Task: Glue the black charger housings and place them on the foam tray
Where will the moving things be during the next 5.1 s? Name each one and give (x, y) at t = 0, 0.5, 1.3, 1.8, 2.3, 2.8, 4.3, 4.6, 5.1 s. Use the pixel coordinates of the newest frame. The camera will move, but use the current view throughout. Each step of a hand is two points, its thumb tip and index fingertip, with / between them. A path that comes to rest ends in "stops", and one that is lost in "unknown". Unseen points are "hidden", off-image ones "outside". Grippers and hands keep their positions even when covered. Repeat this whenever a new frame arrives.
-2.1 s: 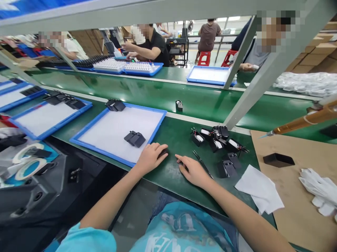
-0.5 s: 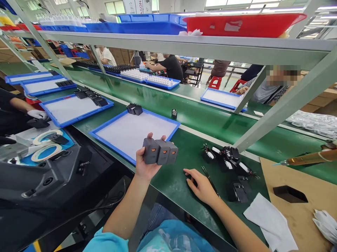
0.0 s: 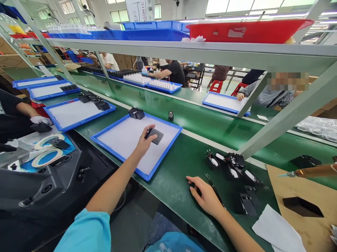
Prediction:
bunch of three black chargers: (154, 136) (150, 118) (147, 117) (147, 117) (147, 117) (147, 117) (147, 117) (147, 117) hidden
open black charger housing: (171, 115) (171, 115) (178, 122) (183, 126) (200, 172) (196, 173) stops
open black charger housing: hidden (277, 145) (277, 145) (277, 145) (277, 145) hidden (191, 147) (188, 149) (188, 149)
orange and silver glue dispenser: (317, 171) (317, 171) (317, 171) (317, 171) outside outside outside outside outside
left hand: (155, 134)/(154, 125) (154, 124)/(154, 112) unknown
right hand: (192, 188)/(186, 180) (190, 187)/(184, 180) (191, 190)/(184, 180) (263, 177)/(259, 173) (315, 169)/(326, 163) (319, 187)/(334, 180) (316, 193)/(321, 186) outside/(318, 188) (300, 239)/(296, 231)

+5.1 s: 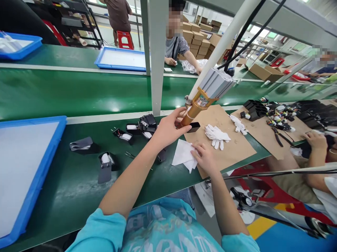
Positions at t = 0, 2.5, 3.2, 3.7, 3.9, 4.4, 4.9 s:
white wiping cloth: (183, 153) hidden (182, 136) (174, 143) (173, 145) (172, 141) (171, 141)
left hand: (190, 127)/(188, 110) (188, 124)/(182, 103) (190, 128)/(186, 107) (188, 127)/(184, 105) stops

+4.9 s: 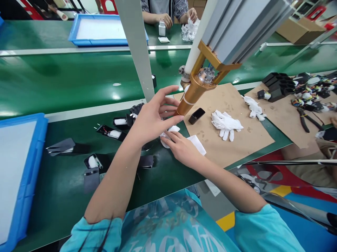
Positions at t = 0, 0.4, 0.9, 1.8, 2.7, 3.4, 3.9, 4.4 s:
open black charger housing: (153, 80) (153, 80) (153, 80) (153, 80) (78, 90) (59, 124) stops
orange and silver glue dispenser: (195, 90) (195, 90) (195, 91) (198, 103) (208, 103) (205, 105) stops
white wiping cloth: (170, 135) (156, 142) (156, 144) (164, 148) (164, 148) (165, 141) (179, 156) (176, 160)
closed black charger: (147, 162) (147, 162) (147, 162) (147, 162) (147, 162) (147, 162) (147, 162) (145, 169)
left hand: (186, 120)/(180, 90) (183, 119)/(179, 90) (184, 119)/(180, 88) (169, 133)/(166, 92) (88, 93)/(61, 77) (168, 154)/(163, 143) (186, 184)/(178, 162) (140, 173)/(146, 166)
right hand: (170, 144)/(162, 139) (156, 142)/(152, 139) (157, 145)/(152, 143) (178, 126)/(180, 111) (187, 126)/(188, 118) (188, 127)/(191, 117) stops

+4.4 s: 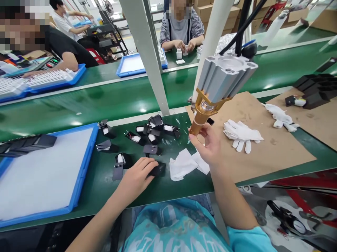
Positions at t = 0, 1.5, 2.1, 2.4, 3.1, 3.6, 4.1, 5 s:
orange and silver glue dispenser: (201, 115) (204, 114) (205, 113) (204, 110) (202, 82) stops
white wiping cloth: (202, 162) (202, 162) (202, 162) (202, 162) (202, 162) (201, 153) (202, 162) (176, 169)
closed black charger: (156, 169) hidden (117, 179) stops
closed black charger: (152, 150) (152, 157) (171, 170) (171, 171) (170, 171) (158, 169) (167, 170) (167, 178)
left hand: (153, 172)/(157, 167) (152, 160)/(151, 153) (171, 173)/(172, 167) (169, 173)/(172, 167) (172, 174)/(173, 164) (162, 172)/(160, 161) (168, 171)/(163, 162) (165, 172)/(167, 165)
right hand: (191, 137)/(193, 128) (194, 132)/(197, 124) (193, 132)/(196, 124) (194, 129)/(197, 119) (193, 104)/(198, 92) (195, 168)/(192, 158) (204, 169)/(205, 170) (180, 176)/(178, 175)

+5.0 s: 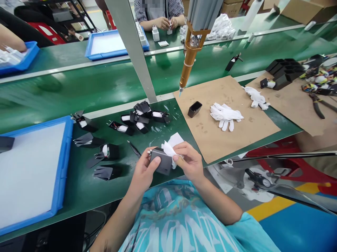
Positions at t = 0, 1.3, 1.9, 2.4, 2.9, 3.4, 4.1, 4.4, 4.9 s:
white wiping cloth: (176, 141) (176, 141) (176, 141) (145, 148) (133, 156) (135, 157) (156, 130) (149, 138) (156, 139)
white wiping cloth: (169, 150) (168, 150) (168, 140) (177, 148) stops
closed black charger: (161, 162) (161, 166) (146, 167) (133, 166) (143, 166) (146, 169) (125, 166) (126, 165) (122, 159)
left hand: (158, 157)/(159, 151) (155, 156)/(161, 158) (143, 167)/(139, 159) (127, 172)/(120, 163) (137, 171)/(136, 166) (142, 173)/(139, 169) (124, 170)/(123, 165) (123, 167)/(125, 161) (124, 159)/(122, 150)
right hand: (173, 156)/(171, 156) (173, 153)/(170, 155) (175, 141)/(170, 139) (154, 153)/(151, 152) (152, 156)/(145, 154) (148, 161)/(144, 161) (164, 138)/(158, 133) (156, 145)/(149, 139) (159, 149)/(154, 142)

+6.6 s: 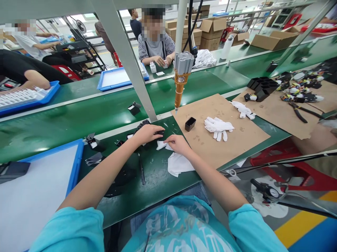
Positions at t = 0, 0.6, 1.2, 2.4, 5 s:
open black charger housing: (134, 109) (134, 109) (115, 113) hidden hidden
white wiping cloth: (164, 145) (151, 155) (158, 149) (167, 136) hidden
white wiping cloth: (179, 165) (179, 165) (179, 165) (179, 165) (146, 182)
open black charger housing: (158, 133) (144, 126) stops
left hand: (163, 136)/(165, 131) (148, 140)/(151, 136) (119, 117)/(113, 110) (90, 151)/(87, 139) (176, 199)/(177, 187)
right hand: (170, 139)/(165, 139) (162, 156)/(152, 155) (167, 149)/(158, 149) (168, 144)/(168, 137) (166, 174)/(161, 163)

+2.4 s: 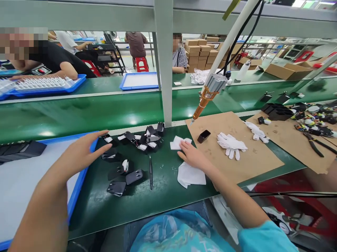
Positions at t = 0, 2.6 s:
white wiping cloth: (191, 175) (164, 181)
left hand: (111, 145)/(108, 133) (177, 212)/(179, 199)
right hand: (179, 152)/(180, 144) (174, 182)/(170, 170)

